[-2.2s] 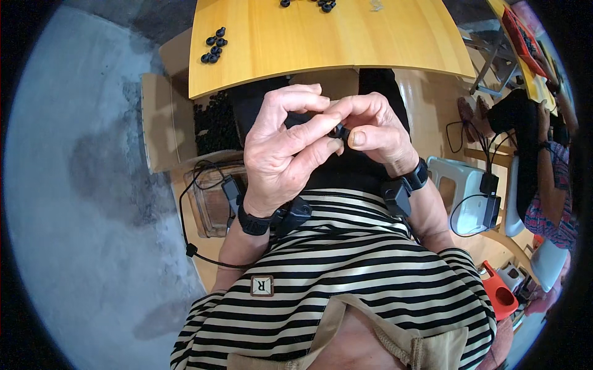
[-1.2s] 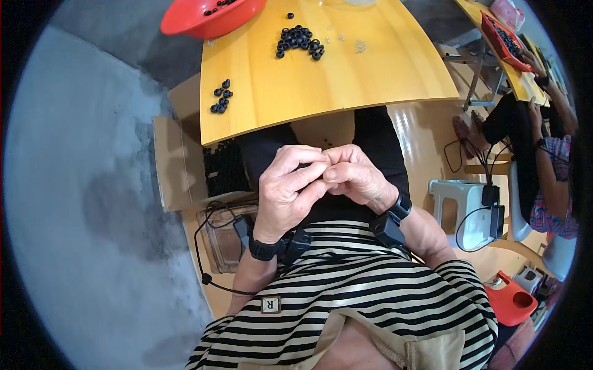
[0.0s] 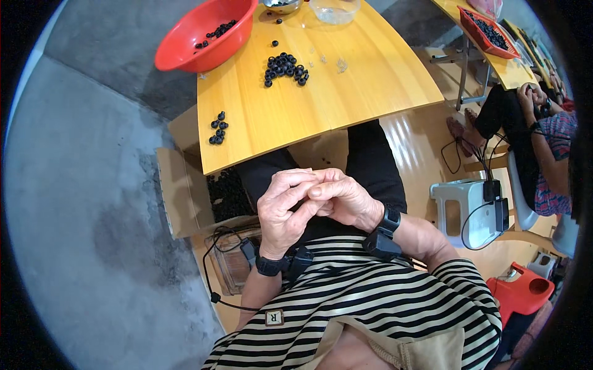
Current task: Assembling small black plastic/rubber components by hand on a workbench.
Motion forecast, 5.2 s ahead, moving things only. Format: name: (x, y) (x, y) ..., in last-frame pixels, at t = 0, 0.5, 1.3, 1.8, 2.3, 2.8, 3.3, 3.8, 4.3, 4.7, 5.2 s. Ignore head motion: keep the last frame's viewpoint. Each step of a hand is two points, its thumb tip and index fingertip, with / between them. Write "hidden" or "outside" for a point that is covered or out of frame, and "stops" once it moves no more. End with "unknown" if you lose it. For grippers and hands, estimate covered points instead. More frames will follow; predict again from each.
black round cord-lock shell: hidden hidden hidden (312, 145) (294, 118) (298, 114) (300, 113) (301, 102) (300, 102) (295, 107) (298, 108)
left hand: (323, 199)/(319, 183) (311, 195)/(307, 179) (324, 189)/(322, 175) (318, 152)/(314, 133) (302, 127)/(296, 110) (305, 119)/(301, 104) (306, 122)/(301, 109) (308, 112)/(302, 91) (305, 112)/(298, 96) (298, 116)/(291, 99) (301, 118)/(294, 99)
right hand: (312, 188)/(311, 193) (301, 183)/(303, 190) (319, 175)/(318, 184) (318, 133)/(317, 149) (300, 107)/(297, 120) (302, 104)/(305, 114) (302, 104)/(305, 105) (303, 97)/(300, 105) (303, 97)/(305, 96) (308, 99)/(304, 92) (310, 102)/(309, 97)

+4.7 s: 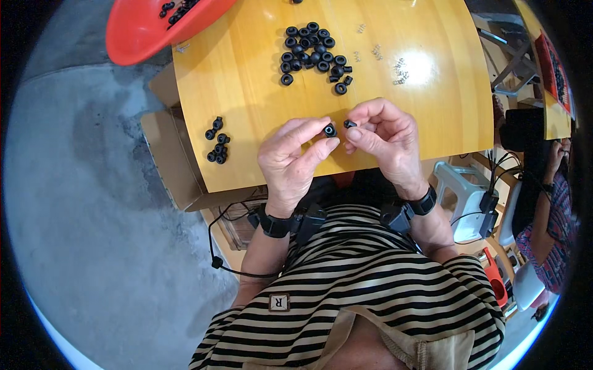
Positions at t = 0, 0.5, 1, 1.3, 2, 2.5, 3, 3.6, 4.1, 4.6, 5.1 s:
black round cord-lock shell: (329, 130) (333, 131) (339, 138) (341, 141) (339, 144) (341, 146) (340, 148) (341, 152) (345, 151) (349, 154) (349, 155)
small black cord-lock plunger: (349, 124) (349, 128) (353, 135) (352, 137) (350, 138) (354, 144) (353, 148) (352, 151) (362, 148) (365, 154) (363, 154)
left hand: (332, 142)/(326, 119) (334, 145)/(329, 119) (339, 152)/(337, 127) (341, 156)/(338, 129) (339, 159)/(335, 133) (342, 161)/(336, 135) (342, 162)/(338, 137) (343, 164)/(339, 140) (342, 168)/(342, 142) (348, 170)/(347, 143) (350, 170)/(348, 143)
right hand: (353, 132)/(347, 115) (354, 136)/(352, 122) (359, 140)/(356, 127) (358, 143)/(354, 128) (357, 146)/(354, 131) (357, 152)/(357, 139) (354, 155)/(354, 144) (353, 159)/(357, 147) (364, 159)/(367, 144) (365, 164)/(370, 149) (363, 164)/(368, 150)

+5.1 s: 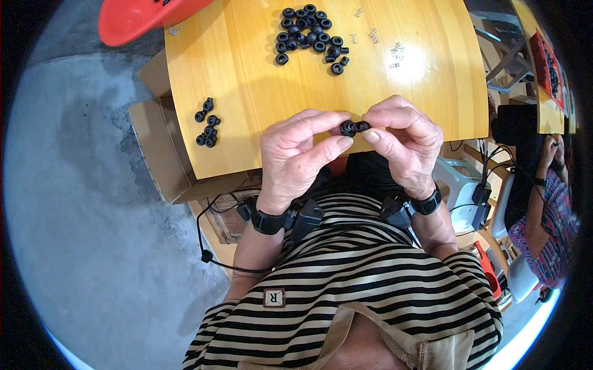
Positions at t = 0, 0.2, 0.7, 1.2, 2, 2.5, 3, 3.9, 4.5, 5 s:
black round cord-lock shell: (347, 129) (347, 128) (344, 126) (344, 128) (338, 133) (339, 130) (340, 129) (348, 137) (339, 138) hidden
small black cord-lock plunger: (362, 126) (361, 126) (356, 124) (357, 127) (347, 136) (349, 131) (351, 128) (356, 137) hidden hidden
left hand: (348, 144)/(346, 115) (348, 143)/(346, 115) (343, 139)/(344, 114) (342, 141)/(343, 115) (335, 145)/(336, 124) (339, 143)/(338, 118) (338, 142)/(338, 115) (347, 147)/(351, 124) (348, 149)/(346, 122) (342, 158)/(343, 139)
right hand: (363, 137)/(368, 122) (361, 136)/(366, 122) (358, 135)/(361, 120) (360, 136)/(360, 122) (352, 142)/(352, 133) (353, 139)/(352, 127) (353, 137)/(353, 127) (359, 136)/(348, 128) (342, 137)/(349, 146) (339, 153)/(345, 159)

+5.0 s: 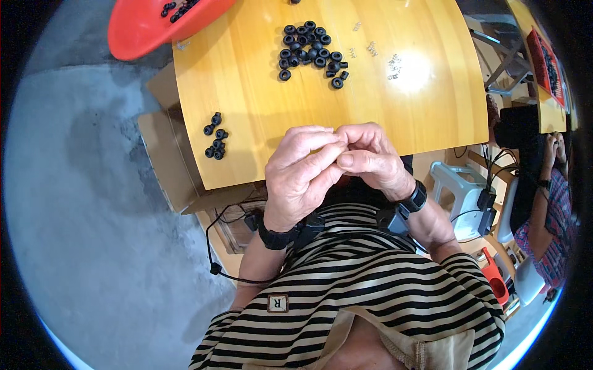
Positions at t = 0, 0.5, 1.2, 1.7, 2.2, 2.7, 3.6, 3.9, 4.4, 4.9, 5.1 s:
left hand: (344, 163)/(343, 145) (348, 171)/(346, 148) (347, 179)/(345, 160) (343, 180)/(344, 159) (340, 172)/(337, 151) (304, 162)/(295, 142) (215, 124)/(201, 111) (230, 116)/(209, 102) (233, 110)/(205, 92) (241, 128)/(215, 110) (275, 110)/(265, 96)
right hand: (340, 158)/(346, 164) (334, 169)/(322, 160) (337, 175)/(337, 175) (333, 176)/(335, 174) (328, 167)/(323, 169) (333, 132)/(330, 146) (346, 120)/(352, 129) (345, 122)/(350, 131) (339, 120)/(344, 128) stops

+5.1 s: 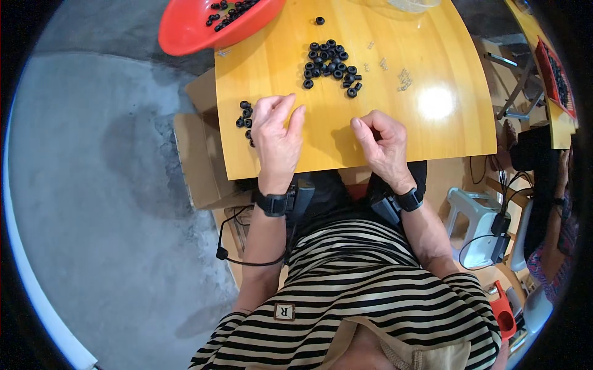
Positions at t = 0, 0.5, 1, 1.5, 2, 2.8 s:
black round cord-lock shell: (308, 83) (305, 88) (340, 128) (344, 125) (343, 126) (347, 129)
small metal spring: (366, 68) (366, 68) (366, 68) (366, 68) (367, 82) (369, 107)
left hand: (299, 110)/(291, 96) (312, 95)/(305, 85) (336, 132)/(337, 117) (343, 140)/(340, 119) (343, 139)/(342, 120) (347, 140)/(346, 122)
right hand: (354, 122)/(360, 131) (352, 130)/(357, 135) (349, 138)/(349, 123) (355, 131)/(352, 120) (377, 90)/(369, 69) (372, 114)/(374, 111)

